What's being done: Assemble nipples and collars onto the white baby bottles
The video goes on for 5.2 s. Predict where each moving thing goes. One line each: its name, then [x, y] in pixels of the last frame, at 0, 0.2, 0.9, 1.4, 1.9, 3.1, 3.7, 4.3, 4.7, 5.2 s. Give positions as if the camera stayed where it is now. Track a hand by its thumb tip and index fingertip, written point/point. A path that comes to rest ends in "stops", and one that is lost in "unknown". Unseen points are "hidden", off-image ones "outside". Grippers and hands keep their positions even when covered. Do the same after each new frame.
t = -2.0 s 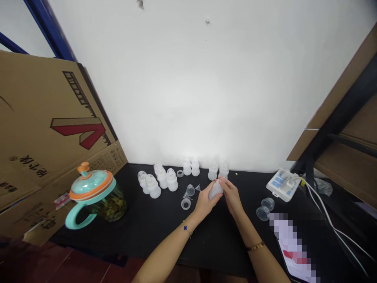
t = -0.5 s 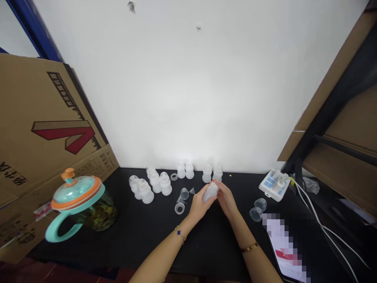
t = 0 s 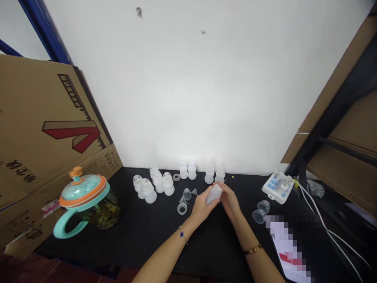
white baby bottle: [213, 195] [214, 196] [216, 200] [212, 195] [194, 185] [200, 187] [203, 188] [207, 191] [211, 194] [213, 197]
clear plastic bottle top: [187, 194] [187, 194] [187, 194] [187, 194] hidden [210, 192] [220, 187] [224, 186] [227, 187] [229, 185]
left hand: [219, 200]/[215, 185] [220, 200]/[217, 187] [222, 203]/[219, 187] [215, 195]/[213, 185] [194, 180]/[193, 178] [199, 181]/[202, 181] [206, 186]/[202, 179] [210, 188]/[208, 183] [215, 194]/[212, 185] [218, 197]/[215, 188]
right hand: [220, 183]/[217, 183] [220, 182]/[217, 182] [217, 184]/[217, 187] [221, 181]/[215, 181] [216, 184]/[213, 185] [206, 195]/[207, 189] [222, 182]/[221, 181] [226, 180]/[224, 181] [229, 179]/[228, 182] [235, 180]/[229, 179]

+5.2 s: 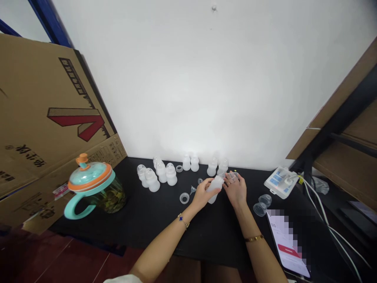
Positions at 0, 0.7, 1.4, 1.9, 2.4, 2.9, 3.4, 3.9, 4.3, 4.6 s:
clear plastic bottle top: [232, 178] [233, 176] [226, 178] [223, 176] stops
right hand: [238, 173]/[231, 172] [239, 171]/[234, 172] [230, 171]/[223, 174] [229, 172]/[221, 173] stops

